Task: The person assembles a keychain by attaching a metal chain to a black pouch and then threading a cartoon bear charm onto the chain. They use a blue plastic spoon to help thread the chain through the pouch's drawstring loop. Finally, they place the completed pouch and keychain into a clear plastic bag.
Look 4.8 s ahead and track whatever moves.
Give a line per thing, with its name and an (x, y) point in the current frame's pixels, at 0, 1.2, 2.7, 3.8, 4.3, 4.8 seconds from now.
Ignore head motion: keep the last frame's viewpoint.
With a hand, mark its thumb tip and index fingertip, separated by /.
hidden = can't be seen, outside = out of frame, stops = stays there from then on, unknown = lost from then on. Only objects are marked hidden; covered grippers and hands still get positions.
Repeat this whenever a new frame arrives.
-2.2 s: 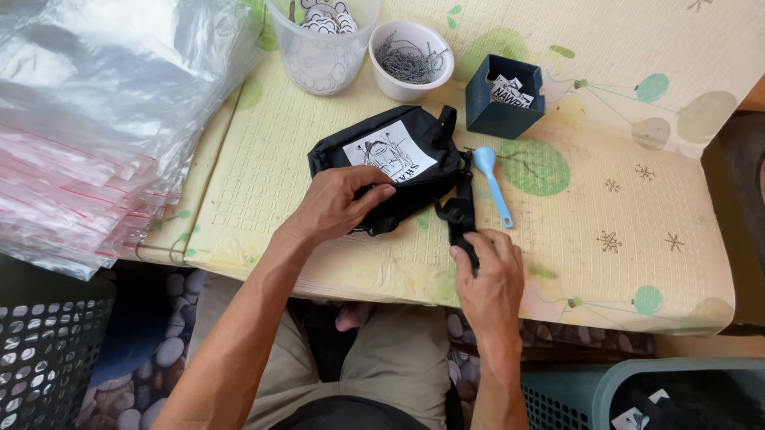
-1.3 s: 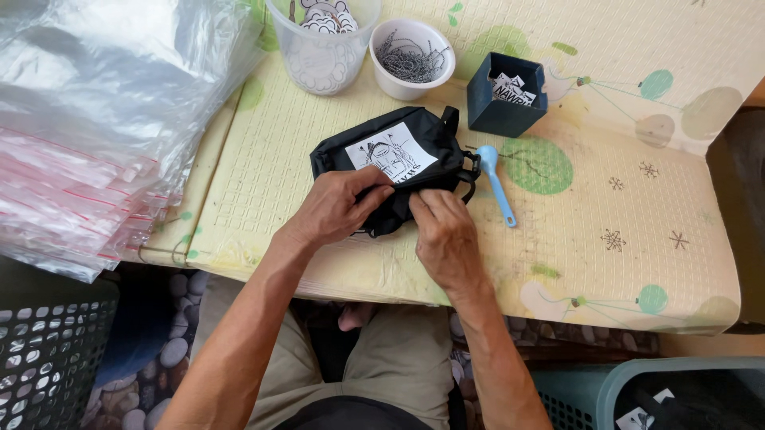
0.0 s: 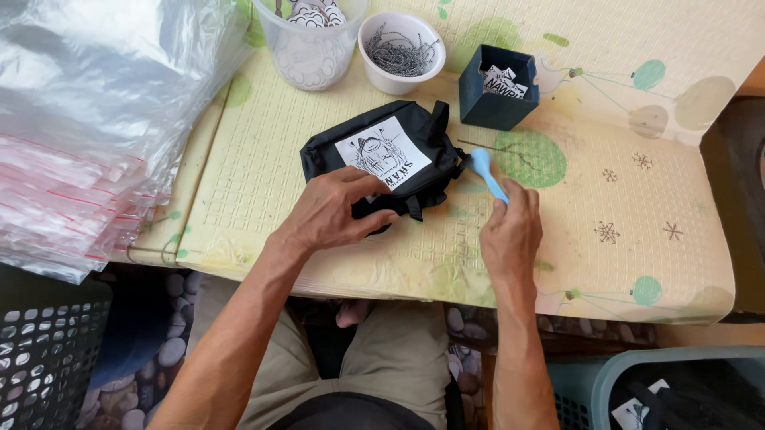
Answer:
blue plastic spoon: (491, 182) (465, 222) (447, 214) (437, 210) (450, 212) (518, 214)
left hand: (394, 213)/(386, 197) (383, 214)/(379, 204) (371, 182)/(370, 181) (380, 220)/(374, 215) (380, 223)/(375, 217) (375, 215)/(380, 215)
right hand: (501, 202)/(501, 184) (480, 250)/(471, 233) (453, 228)/(448, 218) (448, 216)/(440, 213) (459, 225)/(455, 222) (519, 221)/(531, 210)

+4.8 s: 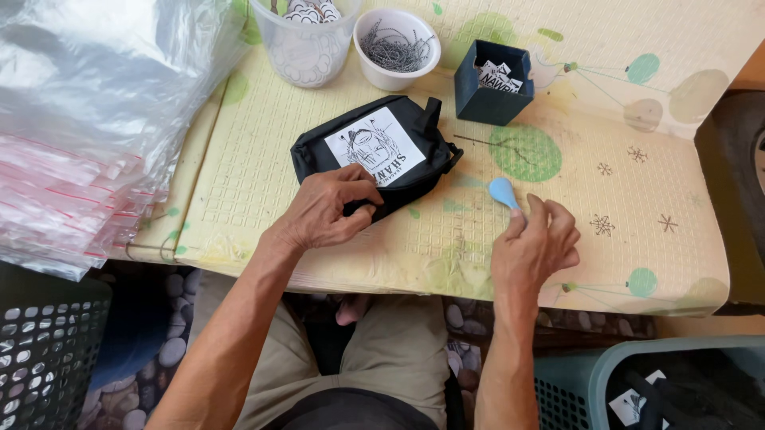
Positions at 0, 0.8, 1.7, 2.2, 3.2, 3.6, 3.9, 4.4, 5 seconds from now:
left hand: (372, 210)/(377, 210) (371, 207)/(378, 203) (374, 220)/(379, 210) (393, 233)/(379, 214) (388, 225)/(375, 219) (384, 218)/(374, 213) (381, 203)/(372, 209) stops
right hand: (515, 215)/(526, 203) (381, 223)/(381, 213) (413, 209)/(421, 205) (451, 177)/(454, 182) (439, 161)/(446, 154) (442, 160)/(453, 164) (444, 165)/(451, 153) (457, 152)/(449, 139) (449, 152)/(441, 152)

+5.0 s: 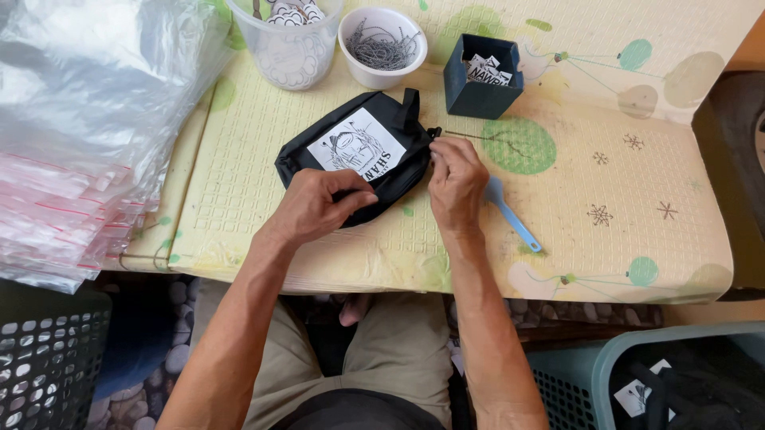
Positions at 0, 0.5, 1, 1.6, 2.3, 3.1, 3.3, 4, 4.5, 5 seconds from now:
black pouch with white printed patch: (355, 155) (357, 154) (357, 151) (357, 149) (356, 147) (351, 148) (351, 144) (353, 144) (342, 154) (328, 163)
left hand: (368, 197)/(369, 195) (366, 197)/(367, 185) (360, 178)/(356, 167) (358, 185)/(355, 172) (367, 190)/(365, 179) (362, 214)/(370, 182) (361, 224)/(376, 185) (353, 220)/(373, 184) (337, 230)/(360, 186) (368, 221)/(376, 157)
right hand: (438, 147)/(429, 148) (353, 214)/(355, 213) (335, 215)/(337, 216) (325, 219)/(333, 222) (343, 230)/(349, 231) (371, 223)/(376, 225) (375, 218)/(381, 221) (398, 198)/(403, 198) (408, 187)/(414, 187) (390, 201)/(398, 201)

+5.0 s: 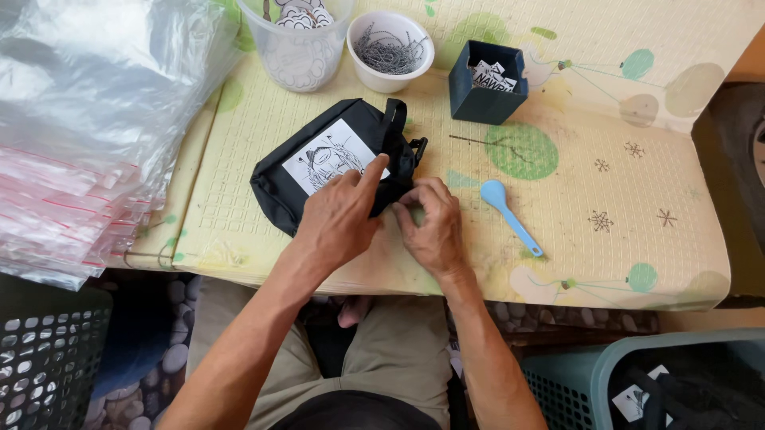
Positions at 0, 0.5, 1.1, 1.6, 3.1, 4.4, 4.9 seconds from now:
left hand: (373, 224)/(383, 160) (367, 219)/(373, 229) (363, 195)/(368, 195) (363, 193)/(368, 194) (373, 208)/(383, 203) (365, 206)/(375, 205) (370, 208)/(366, 213)
right hand: (395, 205)/(404, 204) (416, 165)/(400, 153) (404, 173)/(397, 167) (391, 178)/(393, 174) (427, 168)/(421, 170) (416, 181)/(422, 193) (410, 184)/(418, 189)

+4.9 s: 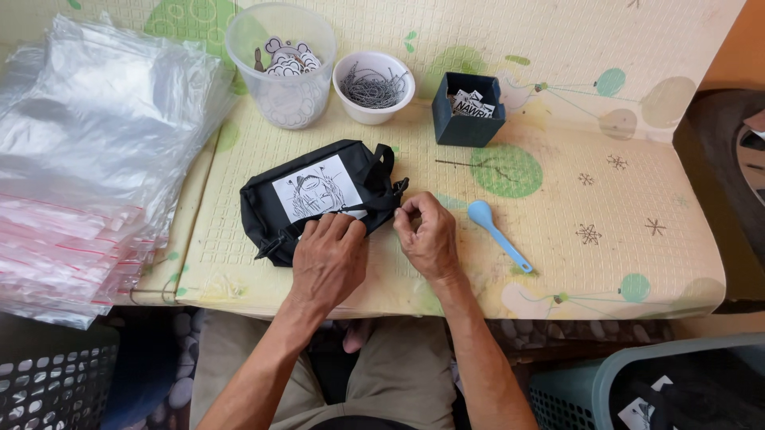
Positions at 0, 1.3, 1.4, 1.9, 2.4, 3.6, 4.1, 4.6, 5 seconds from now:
left hand: (361, 234)/(357, 239) (279, 254)/(294, 247) (280, 255)/(297, 253) (282, 258)/(295, 256) (280, 260)/(291, 252) (295, 242)/(286, 233) (362, 216)/(350, 204) (353, 215)/(342, 203) (349, 214)/(338, 203)
right hand: (399, 209)/(406, 214) (366, 227)/(379, 203) (366, 228)/(379, 202) (388, 213)/(382, 202) (381, 214)/(375, 201) (379, 214)/(379, 210) (405, 92)/(399, 88) (341, 12)/(336, 18) (297, 80)/(290, 60)

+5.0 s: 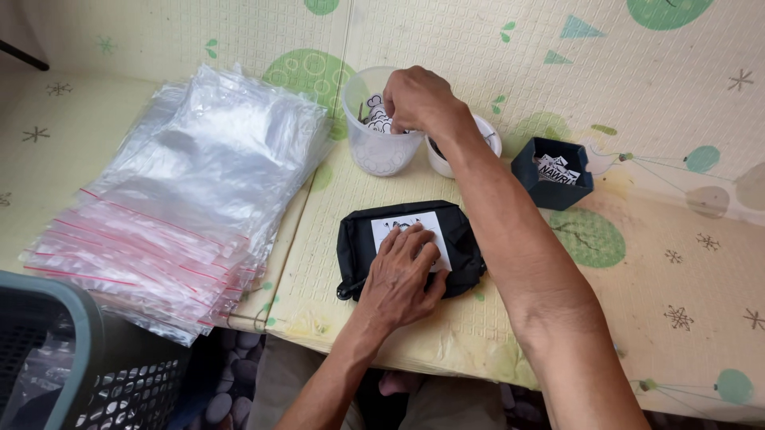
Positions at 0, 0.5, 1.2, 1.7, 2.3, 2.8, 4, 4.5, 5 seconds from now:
cartoon bear and crossbones tag: hidden hidden (443, 235) (441, 240) (439, 238) (442, 244) (452, 249) (446, 246) (449, 242)
thin gray tag string: hidden hidden hidden hidden hidden (509, 158) (475, 271) (473, 256) (471, 263)
left hand: (440, 271)/(431, 259) (440, 270)/(430, 257) (412, 235)/(409, 204) (431, 236)/(425, 226) (432, 233)/(426, 222) (433, 238)/(432, 229) (459, 272)/(476, 272) (447, 268)/(460, 260) (450, 273)/(459, 277)
right hand: (396, 137)/(392, 119) (390, 127)/(392, 120) (470, 227)/(470, 229) (500, 165)/(496, 161) (462, 140)/(465, 135) (513, 165)/(515, 173) (458, 280)/(474, 269) (565, 171)/(566, 169) (553, 172)/(556, 169)

